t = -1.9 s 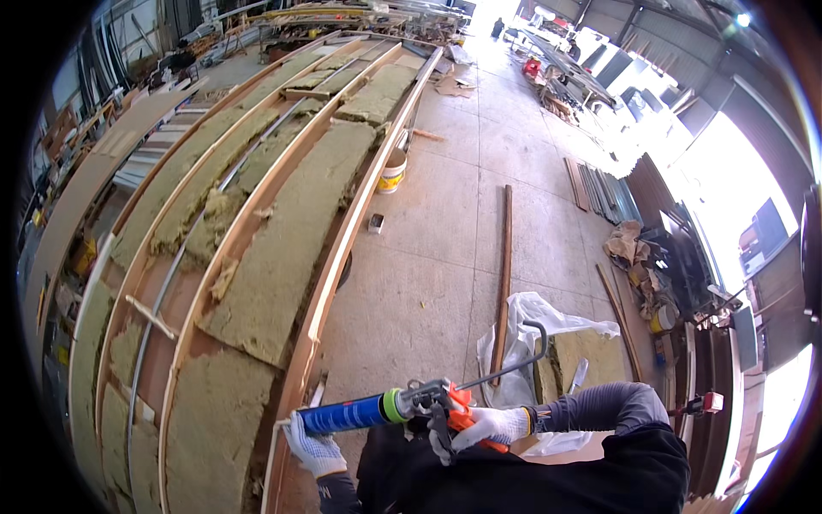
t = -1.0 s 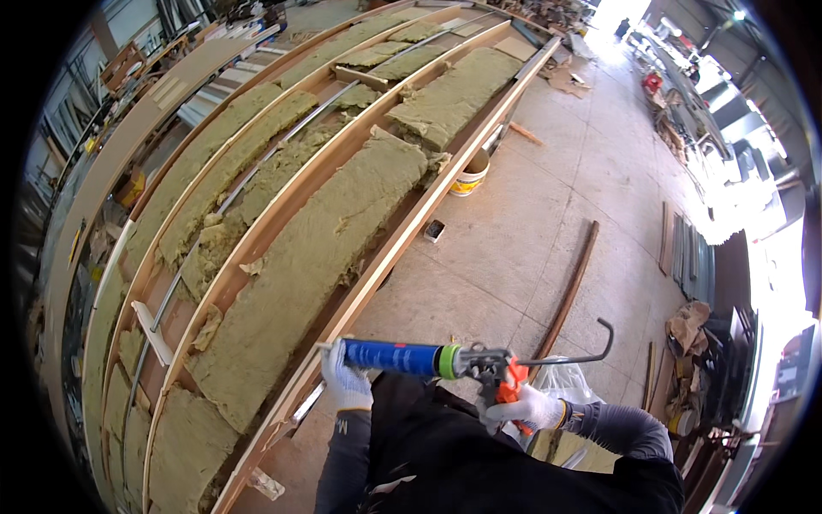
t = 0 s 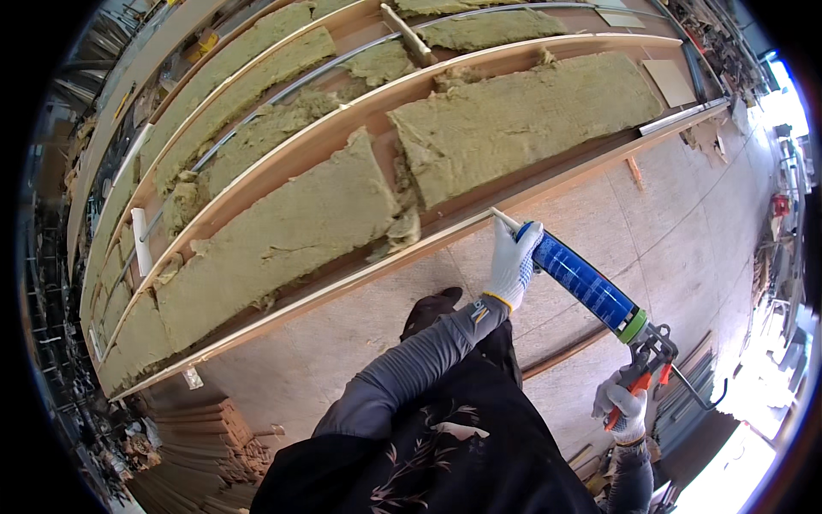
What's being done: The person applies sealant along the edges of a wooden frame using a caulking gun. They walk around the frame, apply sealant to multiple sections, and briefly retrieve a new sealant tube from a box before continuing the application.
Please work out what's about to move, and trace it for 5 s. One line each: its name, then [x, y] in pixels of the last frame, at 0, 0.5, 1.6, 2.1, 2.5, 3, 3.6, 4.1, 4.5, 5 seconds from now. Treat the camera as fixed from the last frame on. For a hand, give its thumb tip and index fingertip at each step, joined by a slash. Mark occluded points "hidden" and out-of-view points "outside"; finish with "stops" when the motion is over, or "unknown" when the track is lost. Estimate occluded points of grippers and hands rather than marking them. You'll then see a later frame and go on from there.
caulking gun with blue sealant tube: [622, 317] [652, 274] [651, 271] [650, 272] [650, 273] [646, 271] [647, 272] [645, 276] [648, 273] [648, 265]
small scrap of yellow-green mineral wool insulation: [402, 231] [402, 231] [392, 211] [392, 212] [394, 227] [390, 197] [359, 118] [363, 118] [377, 121] [359, 126]
left hand: [538, 224]/[520, 217] [582, 209]/[572, 214] [399, 190]/[380, 189] [380, 168]/[361, 170] [424, 213]/[385, 213] [388, 163]/[373, 175] [339, 108]/[331, 124] [377, 131]/[370, 134] [392, 146]/[386, 166] [479, 225]/[496, 211]
right hand: [612, 392]/[614, 386] [649, 357]/[649, 344] [654, 348]/[650, 321] [654, 346]/[649, 313] [654, 344]/[649, 329] [641, 345]/[640, 344] [651, 344]/[645, 310] [648, 347]/[643, 307] [649, 345]/[645, 307] [655, 334]/[647, 296]

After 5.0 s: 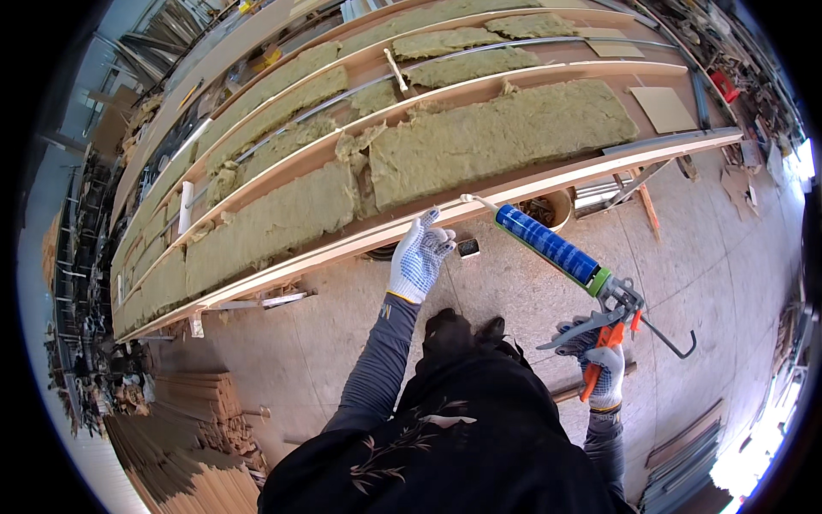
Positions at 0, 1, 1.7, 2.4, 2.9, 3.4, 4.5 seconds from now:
caulking gun with blue sealant tube: [592, 276] [602, 255] [630, 225] [717, 181] [744, 180] [769, 172] [759, 117]
left hand: [414, 218]/[435, 211] [503, 209]/[489, 199] [540, 195]/[532, 186] [661, 158]/[657, 153] [699, 153]/[695, 147] [736, 146]/[731, 141] [733, 97]/[732, 97]
right hand: [595, 354]/[594, 313] [633, 343]/[626, 327] [668, 278]/[663, 268] [744, 220]/[737, 212] [764, 213]/[759, 202] [781, 199]/[779, 197] [773, 135]/[765, 136]

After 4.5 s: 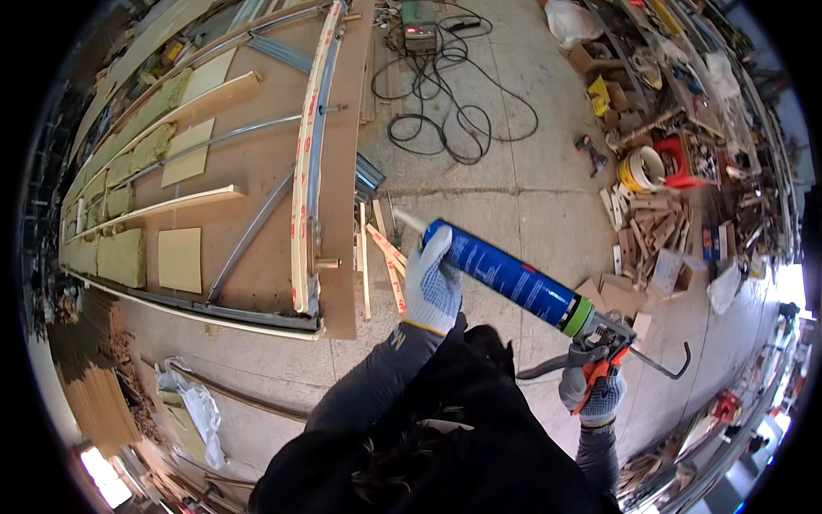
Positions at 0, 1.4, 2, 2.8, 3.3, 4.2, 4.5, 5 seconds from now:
caulking gun with blue sealant tube: [566, 311] outside outside [239, 14] [276, 4] [287, 1] stops
left hand: [441, 234]/[442, 232] outside [307, 7]/[305, 14] [241, 10]/[243, 21] outside/[289, 7] outside/[317, 13] outside/[339, 11] [334, 5]/[345, 16]
right hand: [614, 361]/[584, 345] outside outside outside/[254, 12] outside/[279, 1] outside outside outside

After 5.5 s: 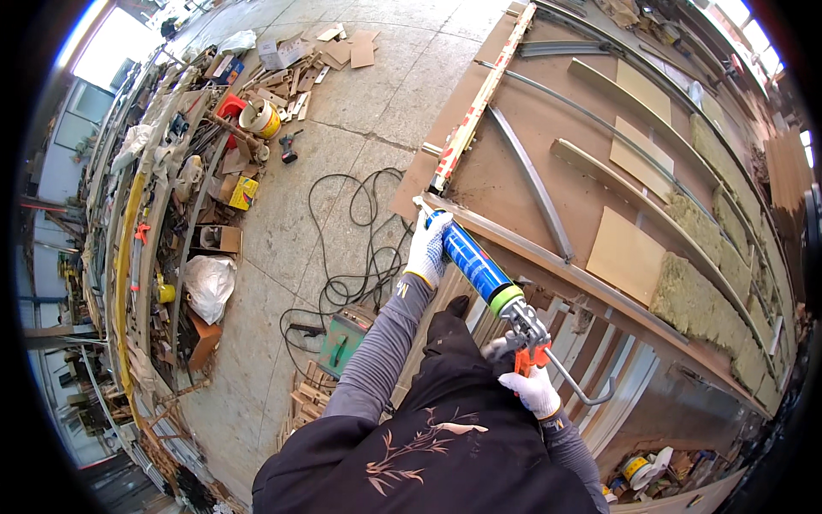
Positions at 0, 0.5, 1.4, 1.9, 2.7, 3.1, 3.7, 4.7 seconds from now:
caulking gun with blue sealant tube: [501, 294] [550, 330] [646, 386] [655, 384] [698, 411] [710, 411] [725, 415] [731, 417]
left hand: [448, 214]/[442, 208] [513, 250]/[500, 237] [640, 324]/[625, 307] [641, 327]/[634, 323] [699, 366]/[690, 352] [710, 372]/[703, 362] [721, 383]/[714, 373] [735, 388]/[732, 380]
right hand: [504, 378]/[507, 339] [547, 401]/[553, 380] [630, 435]/[634, 427] [659, 435]/[660, 419] [693, 446]/[691, 443] [704, 443]/[701, 445] [722, 444]/[722, 439] [722, 442]/[723, 442]

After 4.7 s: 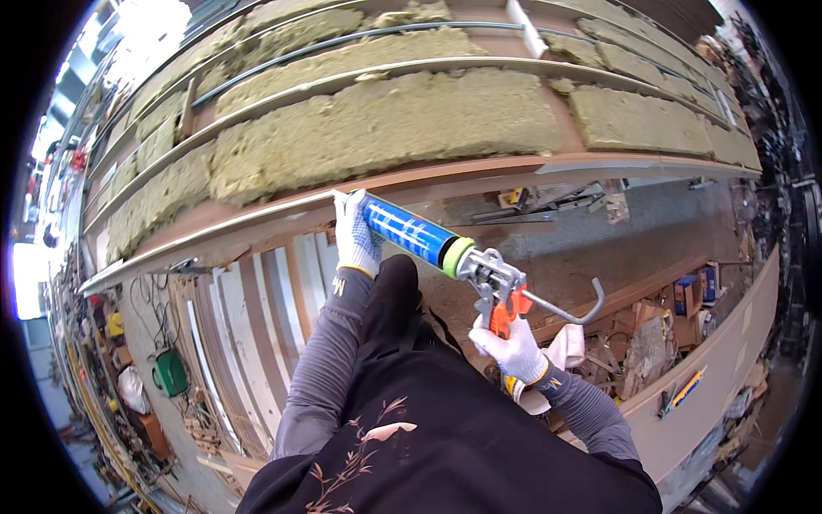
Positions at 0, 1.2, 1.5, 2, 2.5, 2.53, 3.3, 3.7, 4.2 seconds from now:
caulking gun with blue sealant tube: [448, 252] [612, 219] [625, 219] [654, 219] [678, 211] [679, 210] [700, 214] stops
left hand: [360, 192]/[351, 185] [534, 168]/[534, 171] [554, 170]/[547, 169] [596, 167]/[590, 167] [640, 167]/[621, 159] [641, 168]/[621, 159] [659, 170]/[631, 164] [661, 171]/[639, 162] [666, 172]/[639, 165]
right hand: [476, 333]/[481, 329] [643, 276]/[641, 258] [651, 275]/[648, 257] [676, 263]/[673, 255] [692, 255]/[690, 244] [693, 255]/[692, 244] [712, 251]/[710, 242] [714, 253]/[711, 242] [714, 255]/[713, 249]

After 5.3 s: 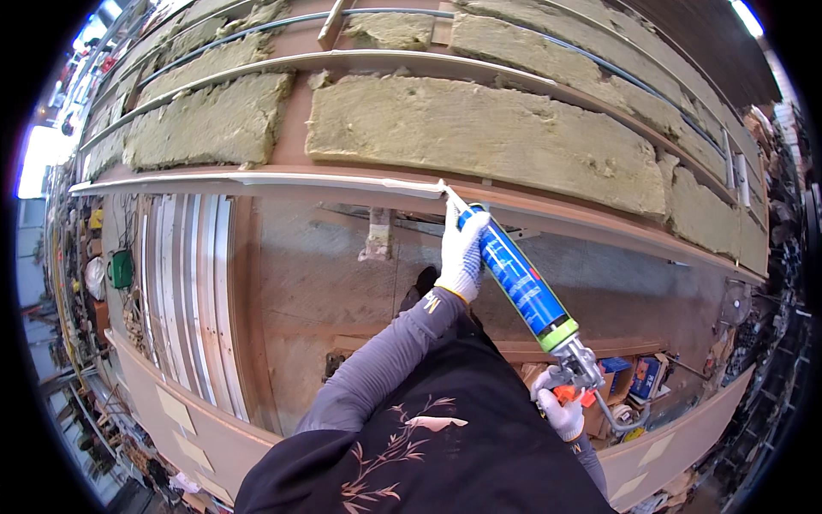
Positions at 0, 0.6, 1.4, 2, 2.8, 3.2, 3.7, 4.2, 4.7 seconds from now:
caulking gun with blue sealant tube: [552, 325] [561, 322] [664, 330] [685, 327] [718, 330] [727, 329] [725, 331] [736, 328] [743, 325]
left hand: [486, 216]/[457, 193] [494, 216]/[460, 196] [644, 248]/[622, 226] [659, 250]/[646, 236] [712, 271]/[701, 255] [724, 274]/[713, 261] [725, 279]/[714, 260] [735, 281]/[724, 265] [743, 284]/[733, 270]
right hand: [540, 393]/[538, 386] [550, 395]/[545, 381] [648, 378]/[648, 375] [679, 381]/[671, 367] [705, 366]/[705, 364] [712, 358]/[710, 360] [706, 369]/[704, 365] [724, 353]/[723, 356] [731, 346]/[731, 349]

